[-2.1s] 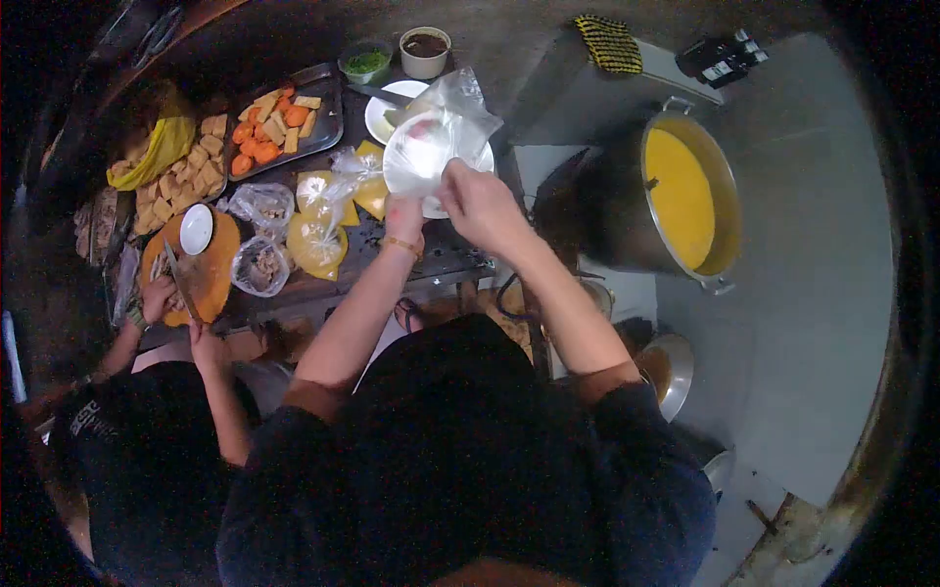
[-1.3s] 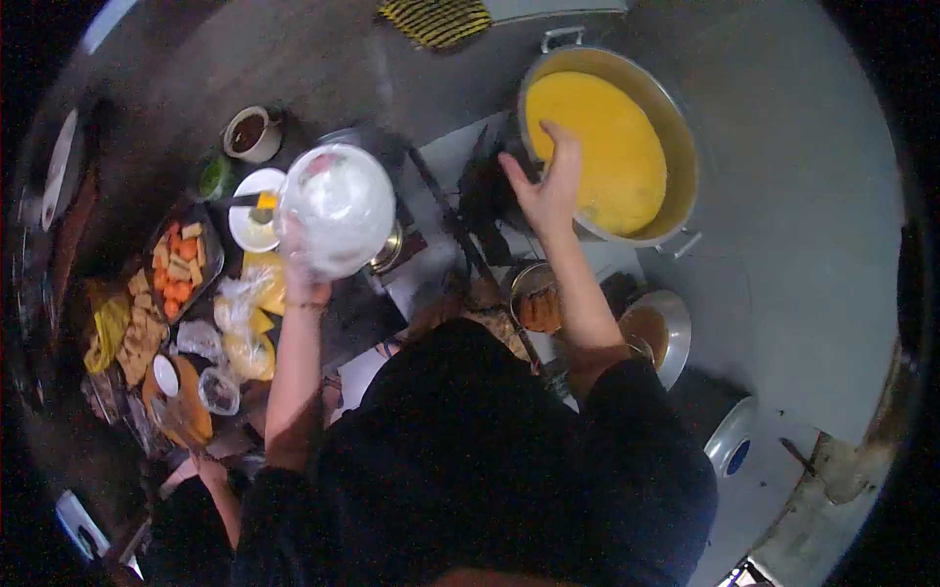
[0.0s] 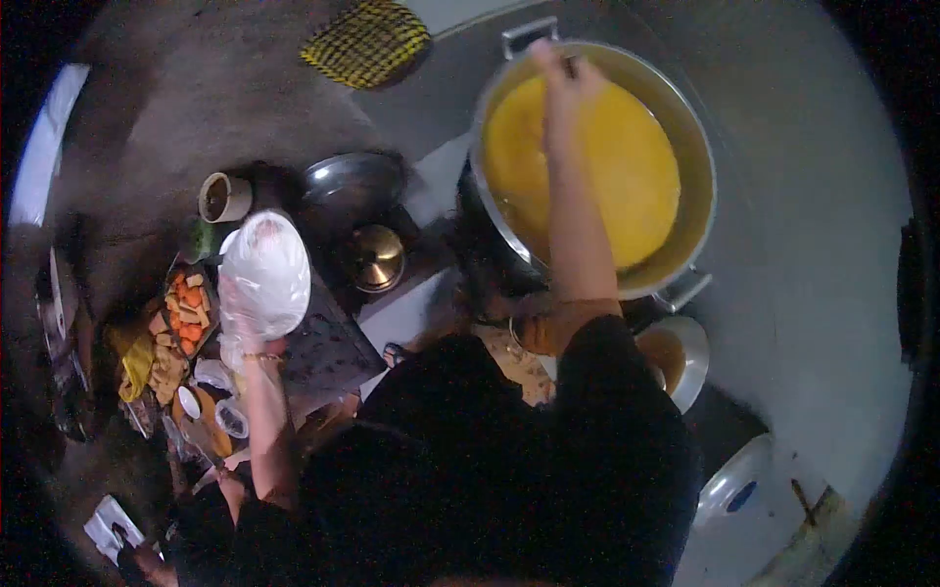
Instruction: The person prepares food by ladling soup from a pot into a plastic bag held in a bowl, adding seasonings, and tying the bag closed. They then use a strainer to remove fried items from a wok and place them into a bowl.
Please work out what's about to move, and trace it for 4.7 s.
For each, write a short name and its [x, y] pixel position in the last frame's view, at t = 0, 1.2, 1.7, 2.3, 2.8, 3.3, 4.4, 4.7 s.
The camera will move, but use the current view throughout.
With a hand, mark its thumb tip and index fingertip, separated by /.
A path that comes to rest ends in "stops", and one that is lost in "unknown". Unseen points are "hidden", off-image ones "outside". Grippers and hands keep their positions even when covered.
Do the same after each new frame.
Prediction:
white ceramic bowl: [269, 274] [375, 122] [420, 136] [525, 138] [531, 112] [459, 135] [474, 124] [498, 139]
clear plastic soup bag: [263, 279] [367, 121] [409, 133] [517, 133] [524, 110] [455, 134] [468, 123] [494, 136]
long metal ladle: [570, 70] [649, 377] [675, 323] [757, 315] [747, 364] [714, 278] [700, 300] [738, 308]
left hand: [252, 279]/[264, 268] [332, 120]/[351, 120] [375, 116]/[389, 129] [491, 117]/[496, 127] [485, 105]/[497, 106] [421, 110]/[432, 127] [431, 92]/[445, 115] [459, 114]/[467, 131]
right hand: [551, 57]/[556, 70] outside/[595, 566] [774, 444]/[737, 440] [814, 557]/[785, 553] outside/[740, 562] [834, 447]/[801, 456] [822, 417]/[786, 424] [822, 520]/[790, 521]

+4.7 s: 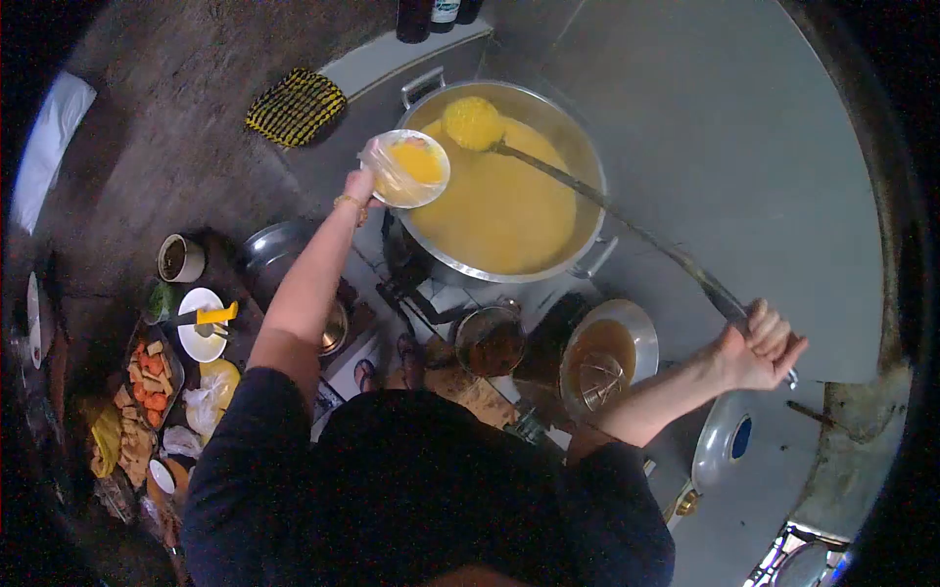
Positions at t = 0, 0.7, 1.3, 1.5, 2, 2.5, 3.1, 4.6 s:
white ceramic bowl: [407, 169] [402, 176] [175, 366] [154, 380] [143, 363] [142, 355] [141, 369] [224, 420]
clear plastic soup bag: [404, 167] [398, 178] [177, 365] [158, 383] [145, 363] [143, 354] [142, 370] [217, 426]
long metal ladle: [624, 223] [605, 196] [437, 175] [402, 174] stops
small seasoning spoon: hidden hidden [183, 257] [183, 257] [188, 264] [148, 301] hidden [171, 267]
left hand: [375, 152]/[382, 168] [353, 165]/[379, 175] [143, 374]/[158, 361] [128, 389]/[141, 375] [121, 372]/[131, 359] [119, 364]/[131, 351] [119, 380]/[132, 371] [190, 412]/[206, 395]
right hand: [807, 339]/[773, 360] [787, 304]/[760, 323] [241, 194]/[246, 173] [166, 253]/[173, 235] [181, 261]/[184, 264] [143, 298]/[145, 299] [175, 284]/[172, 282] [188, 397]/[194, 393]

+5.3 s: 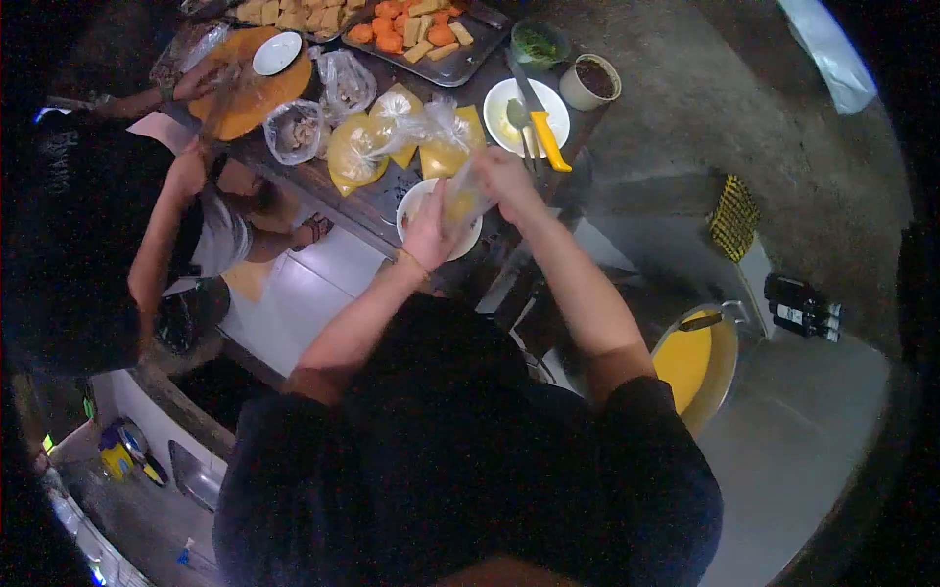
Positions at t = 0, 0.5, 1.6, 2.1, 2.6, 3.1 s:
clear plastic soup bag: [461, 197] [468, 202] [473, 193] [458, 196] [471, 198] [429, 137]
left hand: [463, 212]/[449, 181] [452, 199]/[459, 179] [458, 206]/[453, 206] [432, 204]/[439, 207] [436, 197]/[455, 196] [426, 132]/[452, 141]
right hand: [471, 153]/[473, 162] [448, 218]/[442, 177] [486, 182]/[482, 187] [448, 197]/[452, 209] [469, 210]/[474, 202] [458, 156]/[471, 139]

